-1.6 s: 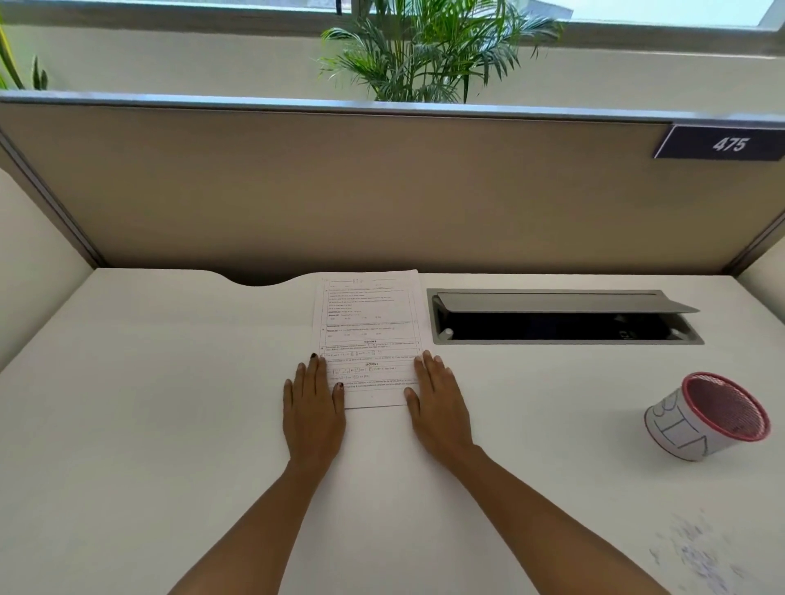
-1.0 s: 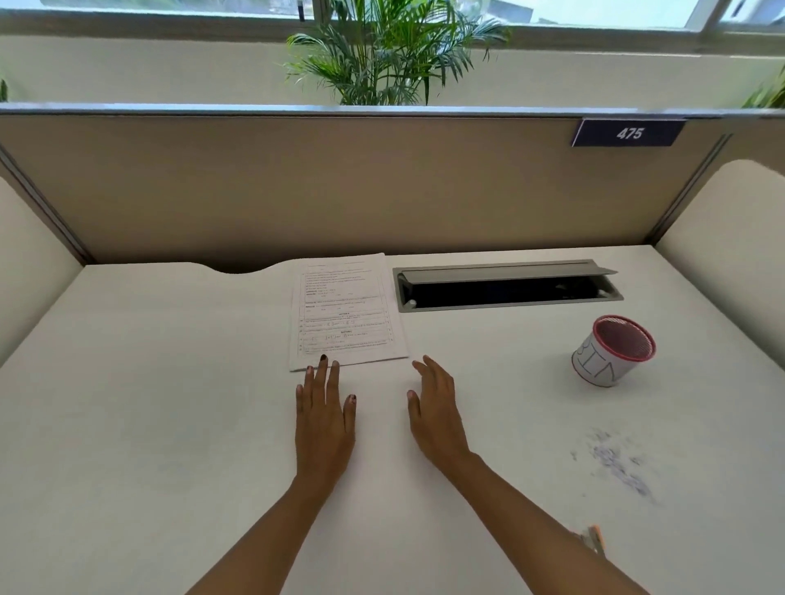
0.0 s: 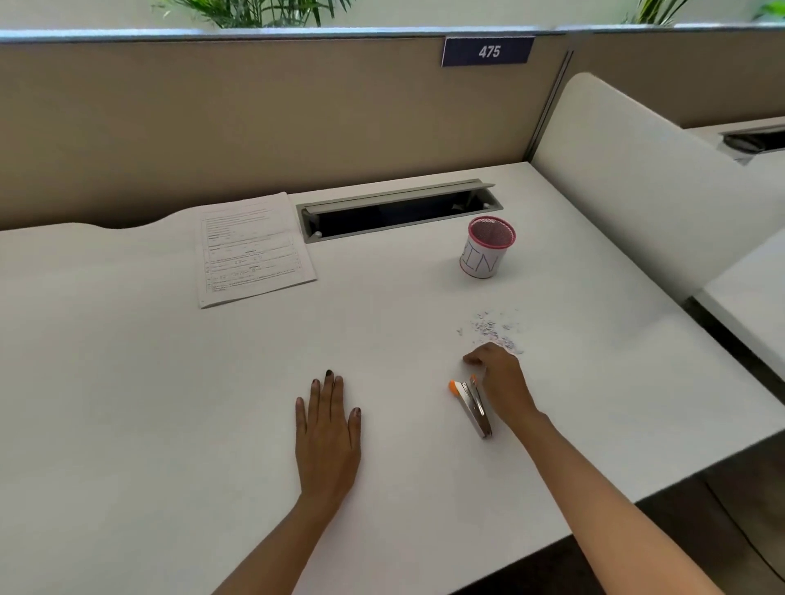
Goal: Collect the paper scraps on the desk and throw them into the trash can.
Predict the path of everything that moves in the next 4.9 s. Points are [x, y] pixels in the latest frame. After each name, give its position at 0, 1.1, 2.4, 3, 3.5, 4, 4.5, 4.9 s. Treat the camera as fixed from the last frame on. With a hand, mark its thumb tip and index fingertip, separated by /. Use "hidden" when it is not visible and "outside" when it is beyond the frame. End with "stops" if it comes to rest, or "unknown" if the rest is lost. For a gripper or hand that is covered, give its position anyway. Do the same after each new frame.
small paper scraps: [491, 330] [478, 329] [485, 345] [486, 346] [485, 345] [485, 345] [481, 345] [476, 345]
left hand: [352, 406]/[336, 384] [385, 375]/[357, 352] [381, 380]/[356, 353] stops
right hand: [495, 381]/[470, 361] [476, 319]/[501, 298] [504, 304]/[503, 302] [503, 212]/[505, 211] [514, 250]/[510, 245] [510, 322]/[491, 295] [509, 358]/[489, 333] [470, 348]/[486, 319]

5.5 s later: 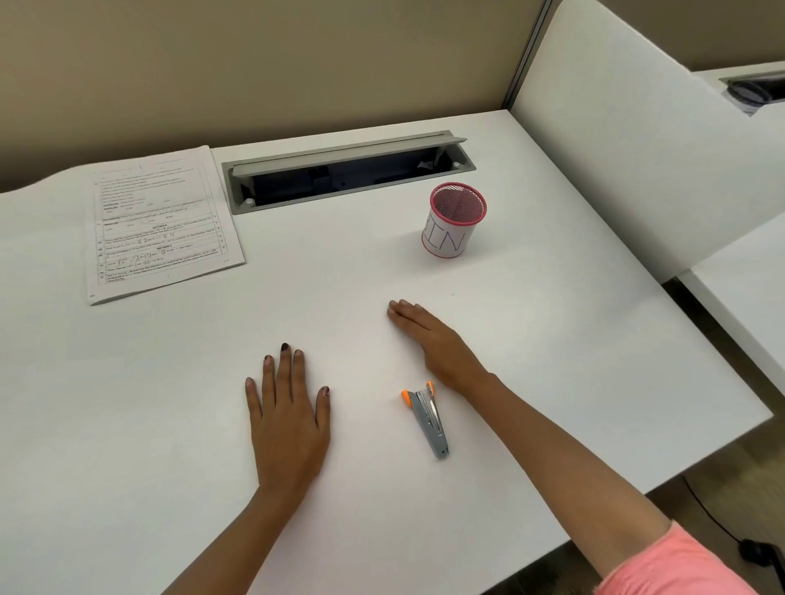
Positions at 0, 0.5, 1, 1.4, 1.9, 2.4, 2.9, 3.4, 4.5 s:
small paper scraps: [433, 346] [432, 349] [449, 348] [469, 262] [461, 201] [445, 353] [445, 353] [445, 353] hidden
right hand: [439, 336]/[397, 305] [469, 385]/[447, 359] [460, 347]/[456, 340] [469, 261]/[474, 258] [485, 180]/[475, 177] [480, 177]/[464, 178] [471, 286]/[453, 271] [465, 323]/[447, 295] [439, 359]/[406, 329]

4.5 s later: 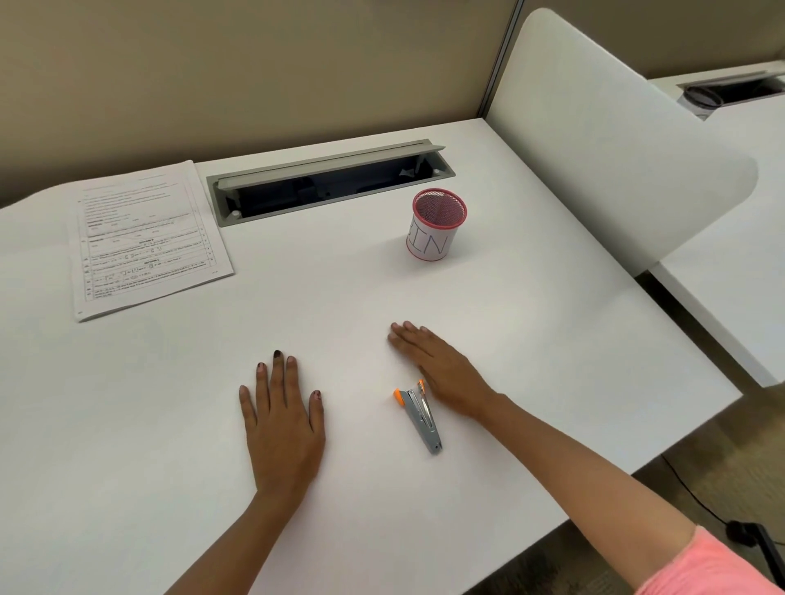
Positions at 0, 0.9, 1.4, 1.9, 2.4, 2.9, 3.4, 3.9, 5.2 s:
small paper scraps: hidden hidden [462, 389] [474, 277] [441, 202] [464, 388] [464, 388] [464, 388] [454, 368]
right hand: [429, 359]/[395, 331] [485, 383]/[465, 382] [468, 390]/[463, 381] [469, 268]/[475, 266] [450, 192]/[446, 179] [462, 194]/[438, 186] [470, 210]/[454, 194] [497, 348]/[474, 323] [446, 395]/[431, 368]

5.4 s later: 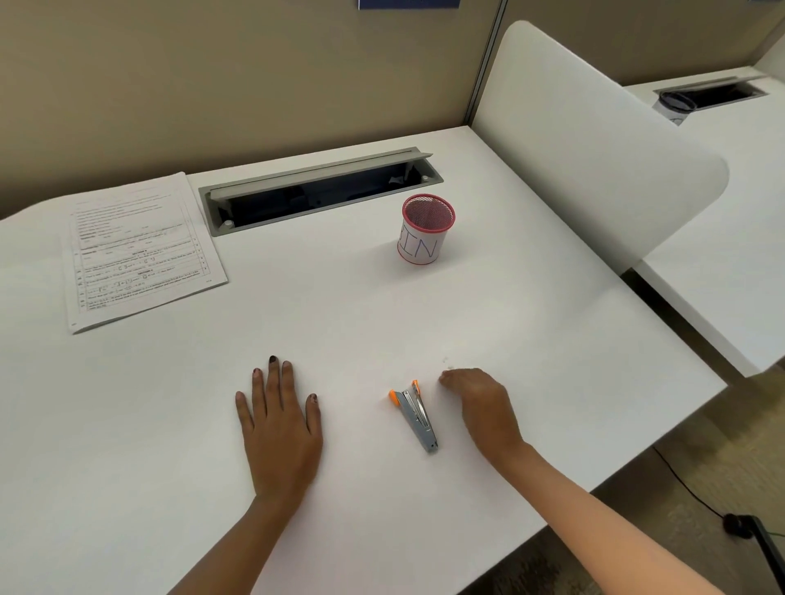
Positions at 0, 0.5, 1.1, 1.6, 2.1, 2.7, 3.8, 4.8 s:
small paper scraps: [446, 364] [446, 371] hidden hidden [448, 396] [455, 226] [461, 408] [461, 408]
right hand: [459, 395]/[444, 380] [460, 385]/[450, 366] [462, 448]/[446, 404] [474, 392]/[458, 388] [451, 399]/[450, 392] [454, 223]/[460, 218] [483, 305]/[471, 298] [468, 403]/[467, 411]

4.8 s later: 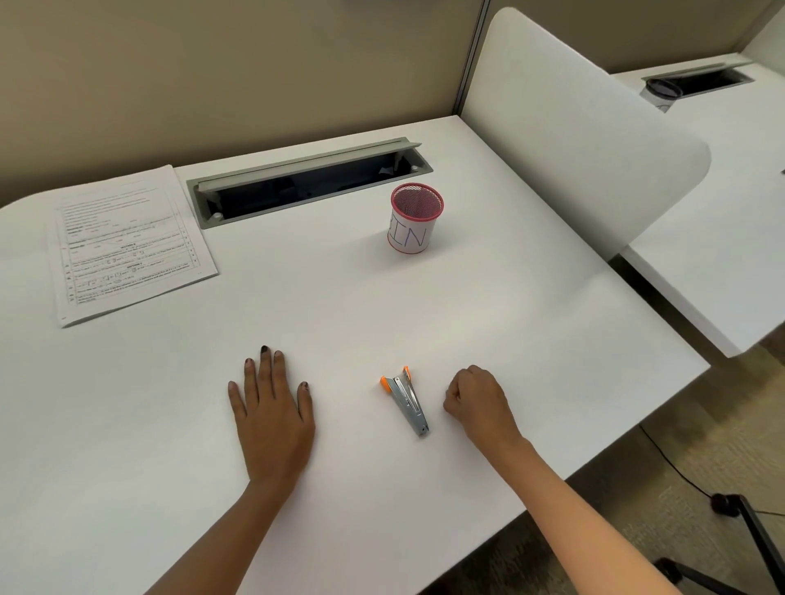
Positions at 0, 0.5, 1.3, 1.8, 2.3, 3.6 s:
small paper scraps: [452, 394] [452, 394] [449, 402] [452, 398] [449, 404] [429, 200]
right hand: [458, 388]/[457, 396] [479, 387]/[474, 385] [461, 404]/[468, 407] [471, 396]/[468, 397] [463, 398]/[456, 404] [441, 202]/[429, 196]

